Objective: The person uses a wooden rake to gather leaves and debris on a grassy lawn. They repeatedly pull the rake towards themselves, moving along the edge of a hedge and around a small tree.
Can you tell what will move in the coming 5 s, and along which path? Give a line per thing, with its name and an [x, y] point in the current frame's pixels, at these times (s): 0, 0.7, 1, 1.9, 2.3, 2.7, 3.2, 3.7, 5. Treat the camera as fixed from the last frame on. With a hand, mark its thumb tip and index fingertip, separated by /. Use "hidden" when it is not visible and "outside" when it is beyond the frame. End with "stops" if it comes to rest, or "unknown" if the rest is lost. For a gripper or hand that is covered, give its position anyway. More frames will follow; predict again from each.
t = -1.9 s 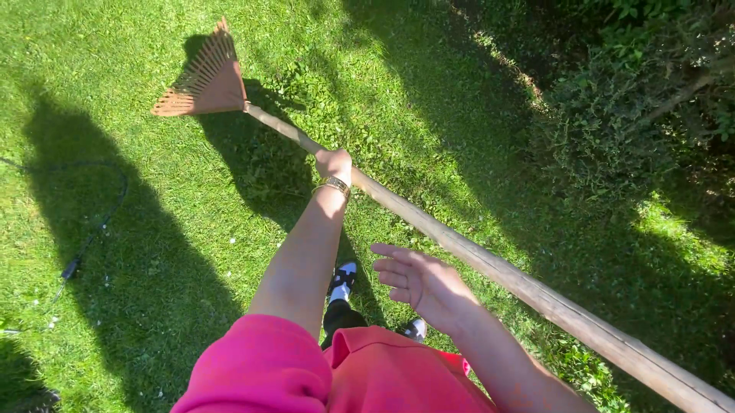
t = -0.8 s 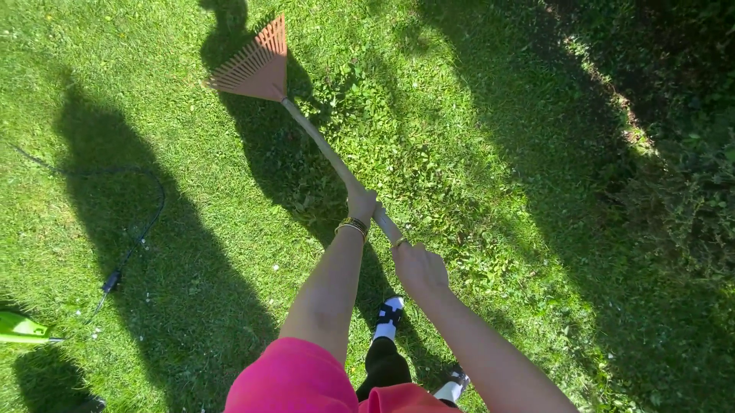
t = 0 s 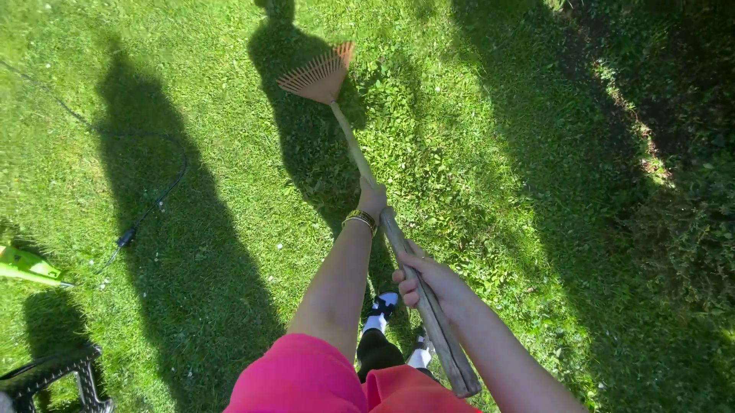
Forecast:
wooden-handled rake with orange head: [363, 168] [356, 160] [321, 100] [302, 63] [303, 76] [307, 98] [303, 108] [292, 92] [317, 96]
left hand: [386, 184]/[364, 176] [383, 169]/[372, 166] [350, 119]/[343, 115] [336, 84]/[324, 84] [339, 99]/[327, 101] [334, 125]/[339, 130] [346, 132]/[349, 139] [332, 118]/[320, 113] [345, 122]/[339, 120]
right hand: [396, 251]/[394, 250] [408, 265]/[407, 269] [383, 193]/[386, 206] [312, 90]/[318, 96] [320, 116]/[328, 123] [318, 145]/[327, 152] [308, 164]/[295, 162] [296, 169]/[290, 176] [312, 134]/[320, 140]

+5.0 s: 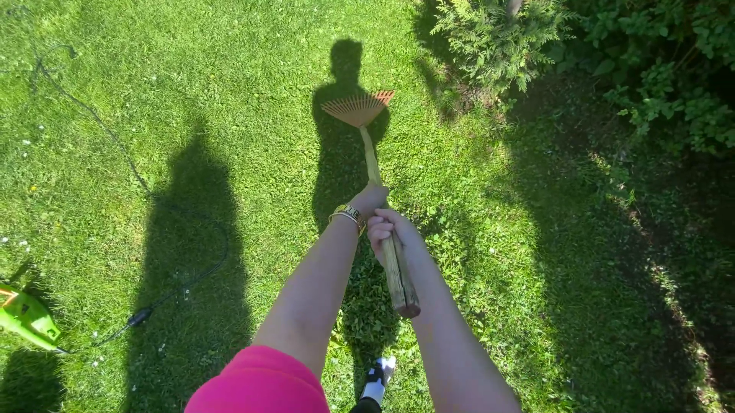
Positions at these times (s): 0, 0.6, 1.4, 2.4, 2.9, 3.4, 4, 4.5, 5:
wooden-handled rake with orange head: [373, 173] [377, 185] [387, 177] [416, 188] [409, 193] [403, 205] [417, 203] [429, 212] [425, 213]
left hand: [385, 194]/[381, 191] [389, 207]/[389, 211] [409, 208]/[413, 201] [431, 199]/[427, 208] [426, 207]/[422, 208] [415, 225]/[420, 226] [434, 223]/[430, 222] [448, 234]/[444, 239] [439, 237]/[433, 236]
right hand: [375, 213]/[381, 220] [376, 231]/[381, 237] [385, 250]/[396, 256] [410, 223]/[403, 217] [409, 229]/[408, 223] [395, 244]/[391, 238] [393, 258]/[401, 265] [418, 241]/[418, 240] [407, 250]/[402, 243]

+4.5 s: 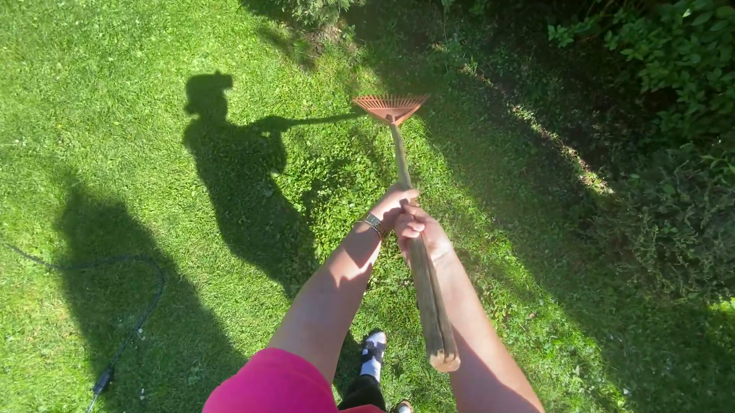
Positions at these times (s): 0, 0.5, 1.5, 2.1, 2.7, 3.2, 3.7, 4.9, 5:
wooden-handled rake with orange head: [404, 178] [397, 179] [400, 191] [389, 134] [357, 125] [349, 146] [352, 161] [308, 119] [309, 115]
left hand: [427, 192]/[423, 198] [414, 197]/[407, 197] [401, 235]/[397, 228] [404, 162]/[399, 158] [368, 150]/[375, 156] [370, 167]/[363, 169] [367, 179]/[368, 186] [327, 132]/[326, 129] [329, 127]/[330, 126]
right hand: [407, 209]/[407, 209] [402, 222]/[394, 217] [425, 233]/[400, 208] [421, 198]/[395, 186] [375, 143]/[376, 141] [373, 179]/[376, 186] [400, 198]/[406, 208] [353, 127]/[360, 130] [345, 126]/[353, 127]

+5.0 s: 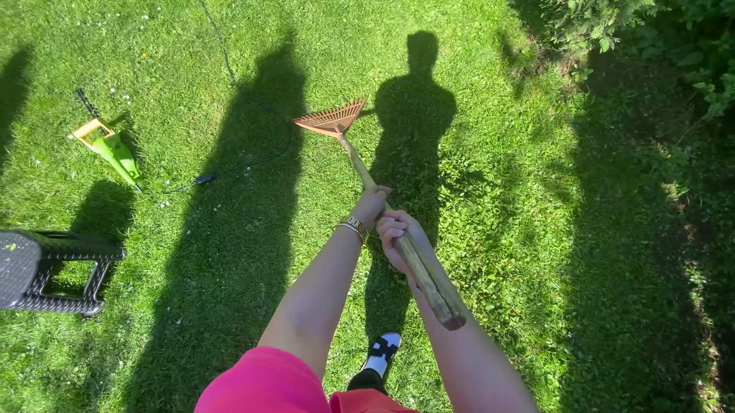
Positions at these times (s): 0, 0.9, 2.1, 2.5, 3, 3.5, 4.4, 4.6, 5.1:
wooden-handled rake with orange head: [367, 180] [386, 208] [310, 230] [319, 224] [303, 216] [320, 237] [329, 203] [325, 198] [336, 200]
left hand: [386, 197]/[392, 193] [394, 225]/[399, 230] [337, 241]/[328, 236] [344, 226]/[337, 228] [336, 213]/[330, 215] [356, 234]/[348, 240] [356, 213]/[345, 210] [355, 210]/[339, 201] [361, 213]/[350, 207]
right hand: [389, 214]/[396, 220] [415, 267]/[416, 271] [375, 320]/[400, 273] [380, 244]/[383, 254] [356, 233]/[369, 246] [368, 268]/[377, 284] [363, 247]/[367, 253] [358, 240]/[347, 246] [352, 230]/[357, 237]

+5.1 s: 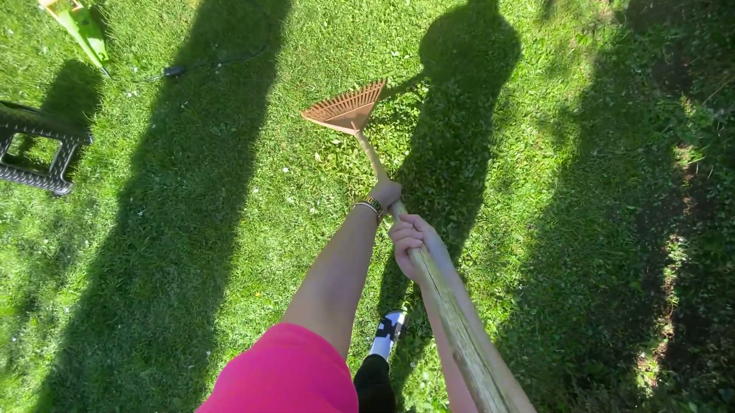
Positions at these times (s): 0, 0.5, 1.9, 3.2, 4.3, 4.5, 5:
wooden-handled rake with orange head: [380, 173] [380, 207] [429, 255] [439, 199] outside outside [480, 284]
left hand: [400, 189]/[388, 180] [409, 218]/[396, 219] [455, 256]/[438, 238] [435, 222]/[436, 218] outside outside [479, 311]/[479, 314]
right hand: [403, 216]/[409, 225] [399, 264]/[405, 273] outside [456, 274]/[438, 269] outside outside [504, 407]/[491, 396]

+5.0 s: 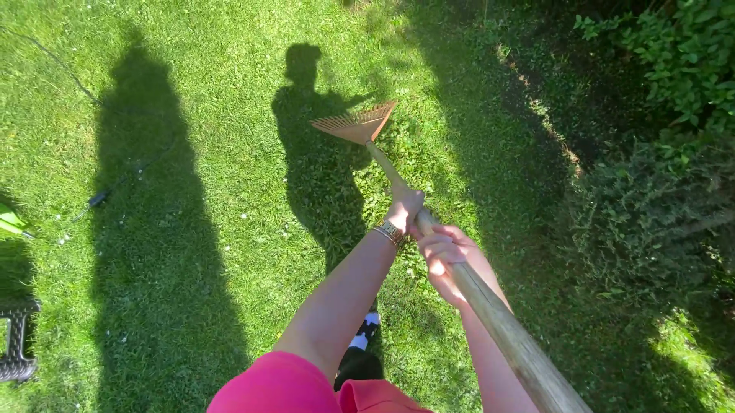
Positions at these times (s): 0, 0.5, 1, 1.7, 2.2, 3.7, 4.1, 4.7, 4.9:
wooden-handled rake with orange head: [396, 181] [348, 143] [354, 159] [354, 191] [352, 183] [293, 104] [297, 119] [301, 122] [298, 127]
left hand: [416, 214]/[416, 214] [366, 169]/[357, 160] [372, 175]/[370, 176] [384, 217]/[383, 220] [392, 209]/[382, 208] [265, 163]/[253, 168] [283, 155]/[270, 162] [268, 168]/[256, 171] [256, 169]/[244, 181]
right hand: [436, 227]/[426, 226] [368, 186]/[372, 192] [375, 189]/[381, 194] [371, 247]/[376, 253] [368, 259]/[379, 269] [324, 119]/[312, 123] [309, 136]/[305, 135] [311, 135]/[313, 141] [307, 142]/[313, 147]

